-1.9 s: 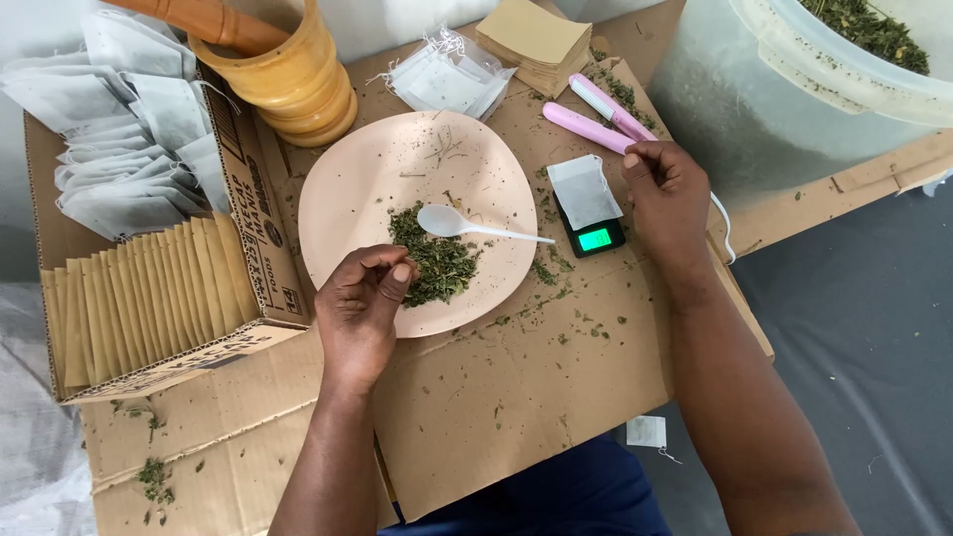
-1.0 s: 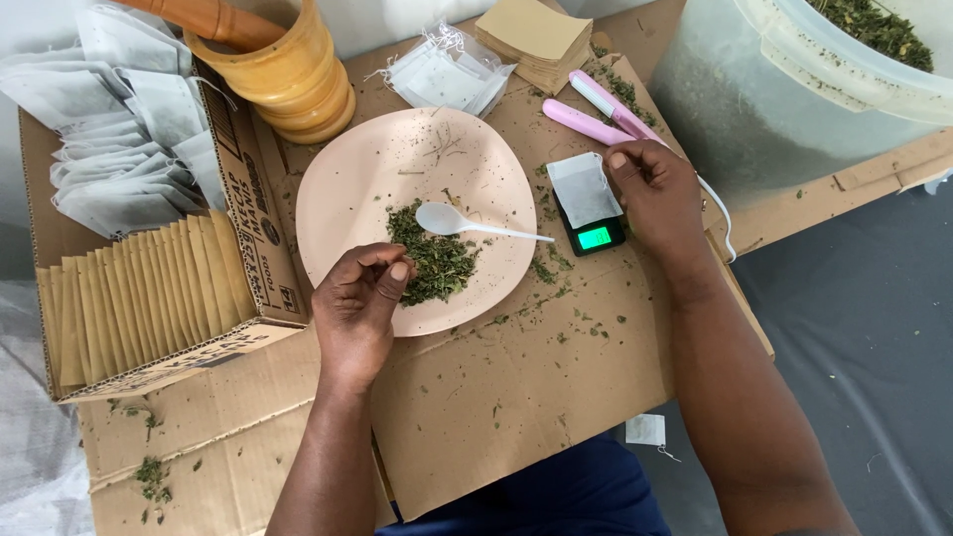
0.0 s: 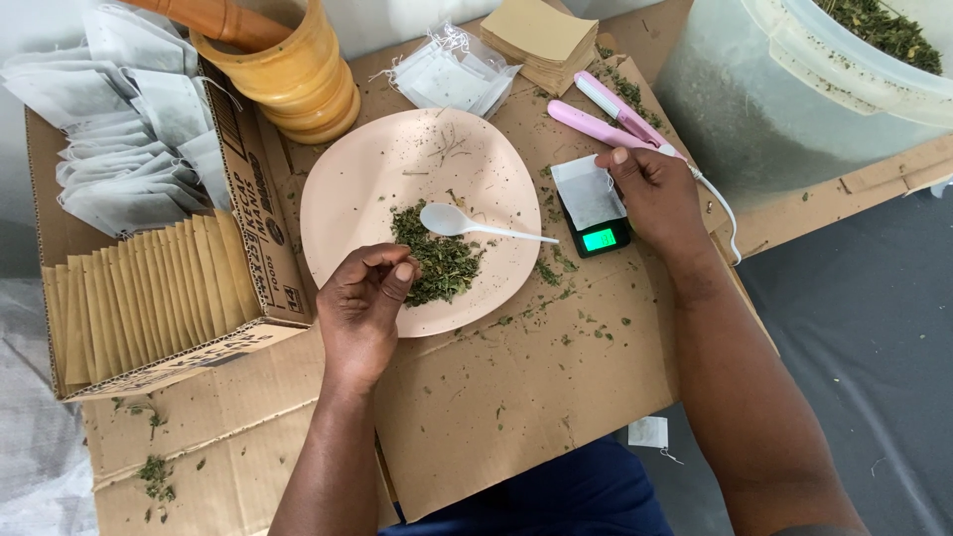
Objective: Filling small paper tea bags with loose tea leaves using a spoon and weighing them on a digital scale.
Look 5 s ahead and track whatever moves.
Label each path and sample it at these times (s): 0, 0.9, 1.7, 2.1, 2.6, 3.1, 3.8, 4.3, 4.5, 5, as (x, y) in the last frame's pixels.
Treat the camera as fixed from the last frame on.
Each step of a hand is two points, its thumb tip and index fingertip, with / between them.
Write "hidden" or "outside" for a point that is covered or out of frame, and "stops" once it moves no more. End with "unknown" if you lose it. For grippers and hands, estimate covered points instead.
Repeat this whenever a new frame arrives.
white paper tea bag: (588, 191) (480, 198) (374, 244) (380, 246) (400, 253) (409, 260) (412, 232) (424, 236) stops
white plastic spoon: (478, 226) (478, 226) (478, 226) (480, 222) (495, 198) (466, 215) (456, 207) (454, 225) stops
left hand: (406, 268)/(405, 255) (415, 269)/(394, 228) (356, 245)/(353, 238) (352, 247)/(358, 246) (371, 248)/(380, 255) (385, 251)/(391, 259) (390, 257)/(348, 209) (398, 258)/(373, 222) (397, 256)/(374, 224) (395, 262)/(381, 235)
right hand: (620, 147)/(598, 162) (561, 190)/(519, 174) (446, 214)/(436, 189) (489, 242)/(482, 222) (508, 207)/(497, 204) (480, 208)/(473, 205) (487, 203)/(466, 200) (465, 219)/(457, 216) (473, 219)/(459, 214) (476, 215)/(460, 210)

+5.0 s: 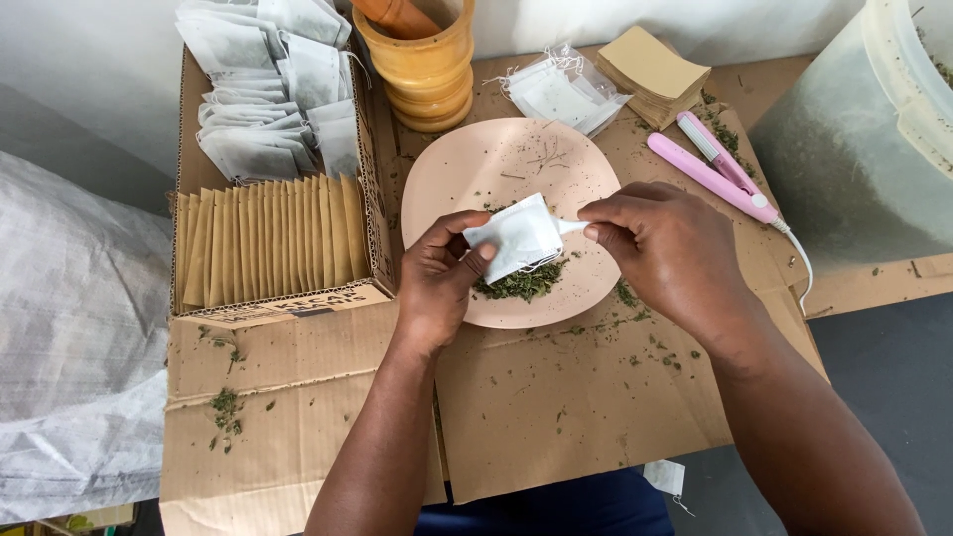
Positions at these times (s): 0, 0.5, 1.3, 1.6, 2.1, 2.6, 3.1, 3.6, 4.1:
white paper tea bag: (515, 237) (516, 241) (479, 214) (464, 214) (479, 226) (512, 240) (511, 251) stops
white plastic spoon: (572, 225) (569, 232) (596, 218) (571, 233) (564, 239) stops
left hand: (489, 252)/(482, 224) (494, 249)/(487, 219) (467, 234)/(446, 196) (463, 230)/(452, 204) (469, 230)/(468, 220) (529, 264)/(521, 240) (510, 250)/(511, 238) (502, 241)/(503, 234) (503, 243)/(505, 236)
right hand: (592, 221)/(577, 213) (591, 229)/(573, 223) (620, 217)/(609, 210) (590, 245)/(584, 236) (521, 238)/(515, 224) (534, 225)/(530, 225) (536, 242)/(530, 232) (777, 235)/(720, 227) (732, 233)/(688, 226)

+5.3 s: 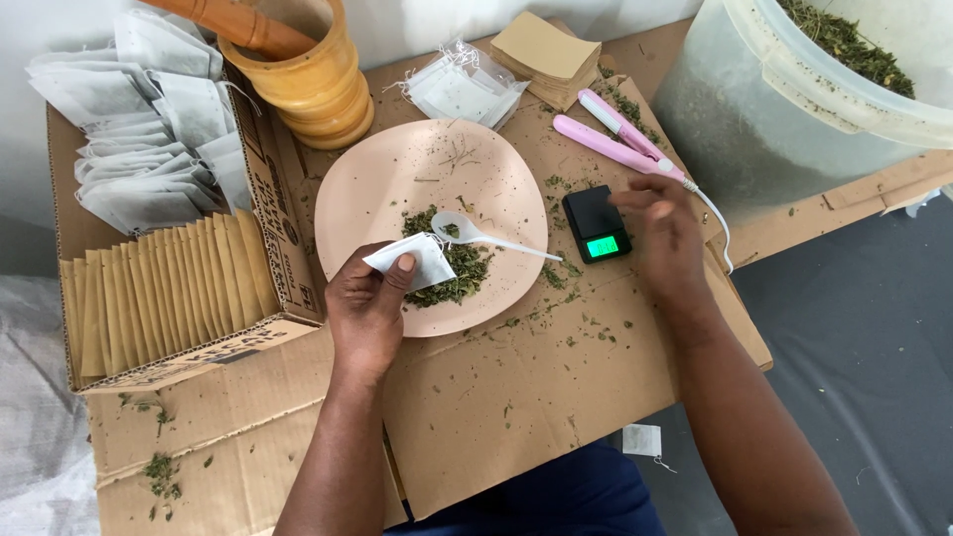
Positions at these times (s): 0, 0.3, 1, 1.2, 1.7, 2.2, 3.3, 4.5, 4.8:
white paper tea bag: (414, 261) (415, 260) (414, 260) (414, 262) (415, 262) (425, 267) (598, 184) (587, 202) (587, 202)
right hand: (666, 204)/(612, 200) (633, 218)/(633, 189) (629, 232)/(628, 192) (627, 233)/(626, 191) (628, 228)/(626, 191) (572, 232)/(569, 208) (617, 186)/(631, 143) (624, 188)/(625, 172) (639, 186)/(633, 173)

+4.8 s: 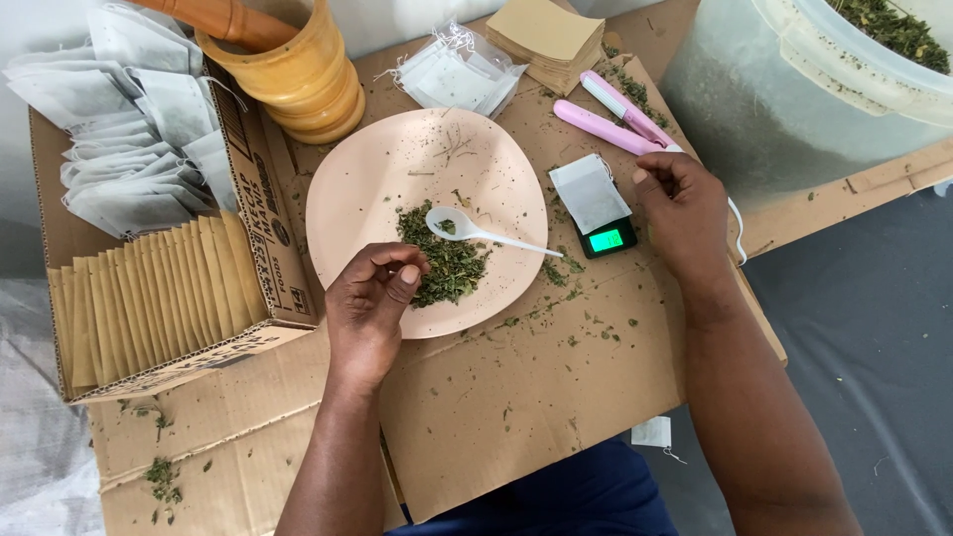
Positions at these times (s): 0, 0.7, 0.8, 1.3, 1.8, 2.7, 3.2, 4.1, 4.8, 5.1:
white paper tea bag: (590, 192) (590, 192) (590, 192) (590, 192) (590, 192) (590, 192) (590, 192) (589, 197) (504, 195) (393, 259)
left hand: (411, 268)/(414, 254) (411, 266)/(413, 253) (411, 267)/(412, 254) (409, 266)/(411, 254) (411, 267)/(413, 254) (410, 267)/(410, 253) (408, 267)/(410, 253) (401, 265)/(401, 252) (397, 266)/(386, 238) (422, 273)/(387, 235)
right hand: (644, 175)/(638, 161) (648, 169)/(638, 161) (649, 169)/(639, 161) (649, 168)/(640, 161) (646, 169)/(638, 160) (644, 167)/(633, 159) (640, 168)/(633, 157) (578, 165)/(568, 165) (519, 172)/(491, 158) (401, 238)/(364, 225)

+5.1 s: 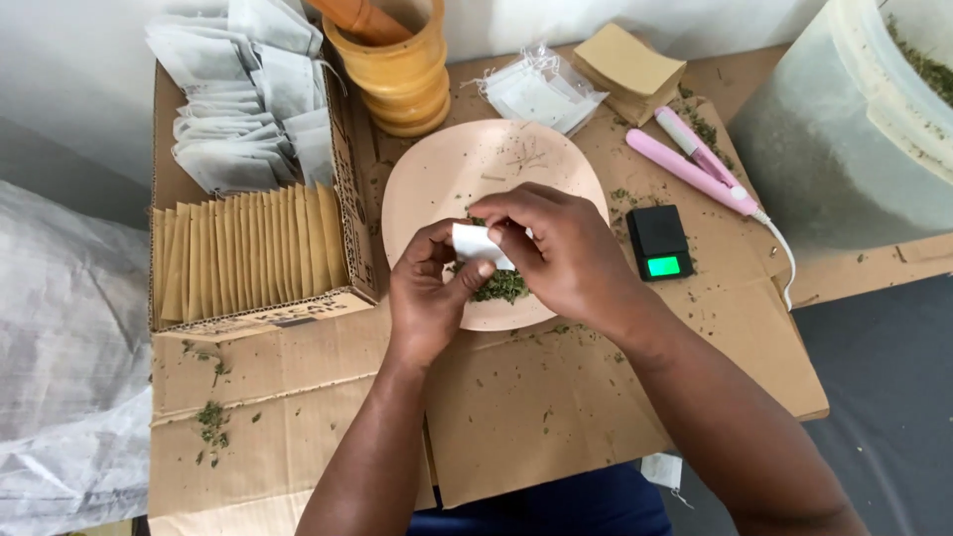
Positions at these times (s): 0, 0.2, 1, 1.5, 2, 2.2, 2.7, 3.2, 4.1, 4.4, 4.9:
white paper tea bag: (479, 246) (475, 252) (454, 236) (453, 236) (455, 236) (455, 237) (457, 237) (458, 237) (486, 249) (485, 248) (464, 233)
white plastic spoon: (546, 238) (546, 238) (543, 241) (558, 215) (554, 227) (551, 228) (539, 241) (551, 231) (546, 207) (539, 210) (556, 209)
left hand: (498, 264)/(471, 224) (475, 249)/(464, 238) (437, 230)/(444, 230) (436, 230)/(443, 230) (439, 230)/(447, 230) (439, 230)/(446, 232) (440, 230)/(449, 234) (440, 230)/(449, 233) (467, 240)/(472, 249) (465, 242)/(471, 254) (443, 231)/(451, 235)
right hand: (496, 226)/(469, 208) (505, 221)/(477, 187) (556, 249)/(556, 239) (572, 226)/(567, 215) (570, 236)/(562, 224) (565, 235)/(556, 225) (556, 245)/(543, 238) (568, 229)/(554, 224) (576, 210)/(558, 203) (556, 214)/(549, 199) (574, 217)/(562, 206)

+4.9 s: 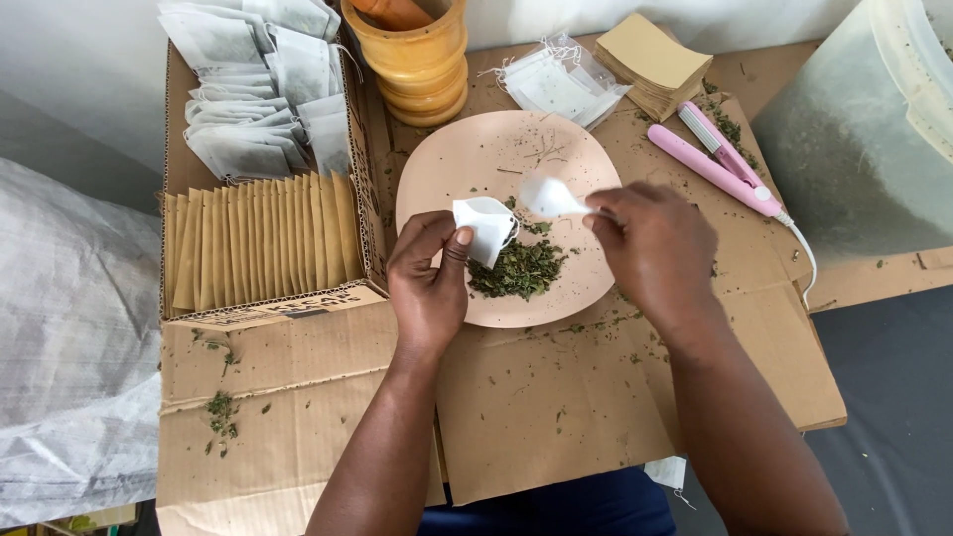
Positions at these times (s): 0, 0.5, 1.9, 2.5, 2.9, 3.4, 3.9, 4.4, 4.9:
white paper tea bag: (484, 229) (484, 225) (499, 253) (493, 249) (497, 253) (501, 256) (583, 229) (690, 217) (687, 215)
white plastic spoon: (578, 207) (545, 237) stops
left hand: (462, 227)/(470, 231) (466, 225)/(475, 222) (493, 241)/(493, 238) (483, 236)/(482, 233) (489, 239)/(489, 237) (496, 242)/(496, 237) (487, 241)/(489, 228) (496, 246)/(496, 231) (494, 244)/(499, 232)
right hand: (596, 216)/(583, 204) (558, 236)/(558, 218) (534, 237)/(528, 233) (532, 248)/(526, 238) (538, 239)/(536, 220) (526, 248)/(528, 231) (610, 221)/(624, 198) (715, 206)/(719, 186) (707, 203)/(715, 185)

